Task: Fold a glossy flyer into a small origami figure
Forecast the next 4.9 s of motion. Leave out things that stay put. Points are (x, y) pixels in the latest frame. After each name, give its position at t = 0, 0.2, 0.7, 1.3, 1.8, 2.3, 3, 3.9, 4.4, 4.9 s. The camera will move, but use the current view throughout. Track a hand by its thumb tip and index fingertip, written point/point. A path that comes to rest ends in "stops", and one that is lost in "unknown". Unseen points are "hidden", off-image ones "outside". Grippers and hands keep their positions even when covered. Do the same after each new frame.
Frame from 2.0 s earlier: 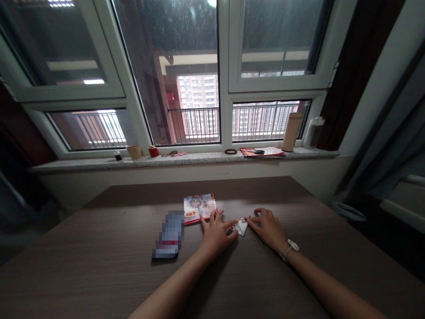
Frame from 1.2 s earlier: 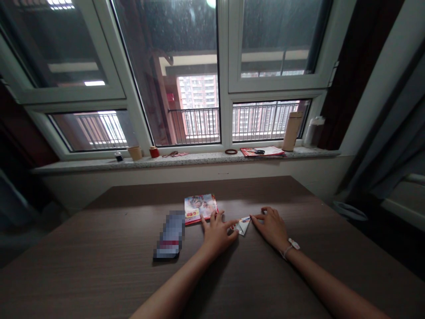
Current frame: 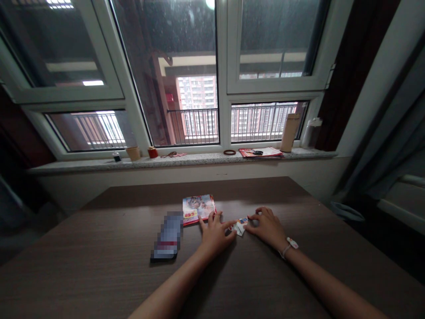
right hand: (246, 225)/(249, 218) (246, 228)/(249, 218) (244, 233)/(249, 218) (243, 235)/(248, 218) (240, 223)/(249, 219) (242, 235)/(248, 219) (242, 231)/(248, 219) (247, 222)/(249, 219) (243, 234)/(248, 218) (245, 230)/(249, 218)

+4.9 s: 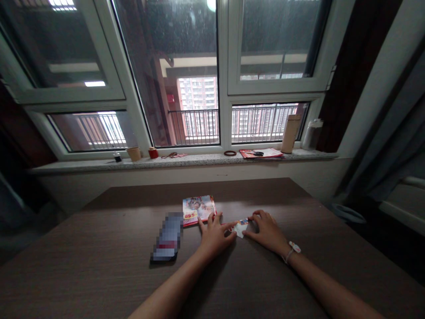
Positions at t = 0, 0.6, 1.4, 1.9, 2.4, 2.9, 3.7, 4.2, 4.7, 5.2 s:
small folded glossy flyer: (240, 228) (240, 228) (240, 227) (238, 227) (238, 227) (236, 224) (239, 219) stops
left hand: (236, 233)/(235, 222) (236, 234)/(236, 223) (235, 234)/(235, 223) (234, 232)/(230, 223) (232, 231)/(229, 222) (227, 226)/(227, 208) (235, 230)/(237, 223) (236, 231)/(236, 224) (236, 229)/(235, 221) (234, 228)/(234, 217)
right hand: (245, 232)/(249, 220) (250, 218)/(252, 217) (249, 218)/(248, 215) (247, 220)/(249, 220) (245, 222)/(243, 218) (245, 223)/(244, 225) (243, 224)/(241, 225) (241, 225)/(246, 222) (239, 224)/(245, 220) (243, 222)/(241, 211)

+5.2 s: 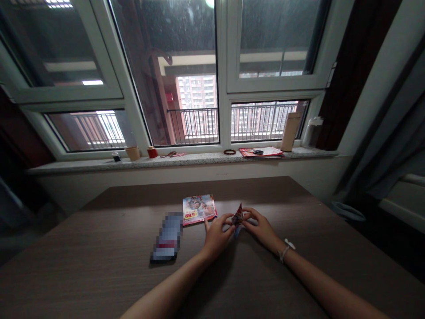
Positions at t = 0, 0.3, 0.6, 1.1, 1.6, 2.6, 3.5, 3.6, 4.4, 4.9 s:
small folded glossy flyer: (238, 219) (238, 221) (238, 224) (237, 225) (237, 225) (236, 224) (236, 225) (236, 225) (236, 228) (236, 228)
left hand: (234, 227)/(234, 216) (231, 226)/(233, 217) (228, 226)/(231, 218) (231, 220)/(233, 220) (233, 224)/(234, 225) (235, 231)/(232, 225) (236, 232)/(235, 225) (236, 233)/(235, 226) (237, 233)/(235, 224) (238, 234)/(235, 218)
right hand: (243, 221)/(241, 210) (246, 222)/(241, 211) (248, 222)/(241, 216) (247, 224)/(238, 221) (248, 224)/(238, 222) (247, 230)/(238, 227) (244, 228)/(240, 227) (243, 229)/(241, 228) stops

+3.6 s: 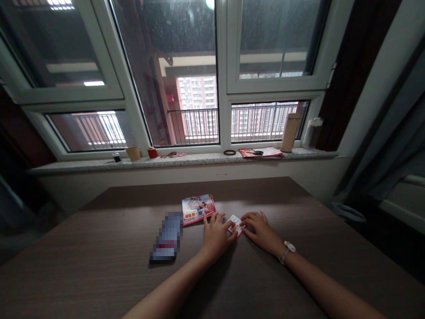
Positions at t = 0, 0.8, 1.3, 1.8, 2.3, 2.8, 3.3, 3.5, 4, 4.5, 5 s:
left hand: (236, 233)/(234, 226) (237, 233)/(235, 225) (238, 234)/(234, 218) stops
right hand: (243, 230)/(241, 229) (242, 232)/(243, 233) (242, 232)/(242, 231) (243, 233)/(236, 221) (243, 233)/(235, 220) (243, 233)/(236, 222) (242, 232)/(241, 228) (243, 232)/(246, 231) (246, 231)/(250, 230) (243, 232)/(238, 224) (242, 233)/(236, 219)

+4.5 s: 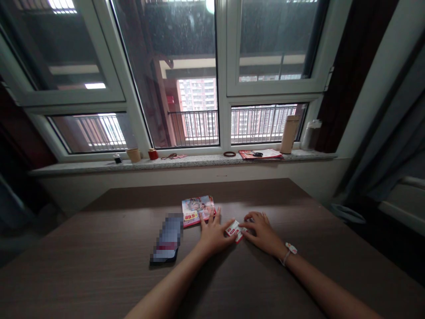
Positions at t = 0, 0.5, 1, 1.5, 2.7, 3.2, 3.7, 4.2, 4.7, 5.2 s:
right hand: (243, 233)/(238, 225) (242, 235)/(236, 221) (242, 234)/(237, 224) (245, 232)/(250, 234) (241, 234)/(235, 227) (241, 235)/(233, 227) (241, 235)/(234, 228) (241, 235)/(233, 228) (241, 235)/(234, 229) (241, 235)/(235, 224)

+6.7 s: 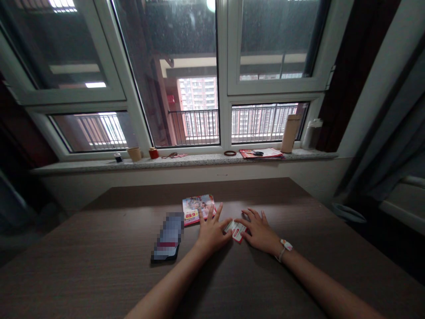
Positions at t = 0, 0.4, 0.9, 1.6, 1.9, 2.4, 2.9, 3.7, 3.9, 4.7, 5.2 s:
left hand: (233, 231)/(233, 220) (233, 232)/(232, 220) (233, 232)/(233, 220) (232, 233)/(231, 225) (232, 234)/(229, 232) (232, 232)/(232, 228) (230, 231)/(231, 224) (232, 232)/(232, 220) (232, 233)/(233, 221) (231, 233)/(231, 224) (231, 232)/(231, 225)
right hand: (242, 234)/(235, 220) (242, 233)/(242, 227) (242, 230)/(249, 230) (242, 232)/(234, 228) (242, 232)/(234, 228) (243, 228)/(238, 222) (243, 228)/(238, 218) (242, 234)/(236, 220) (242, 234)/(236, 220) (240, 234)/(235, 219) (242, 233)/(239, 225)

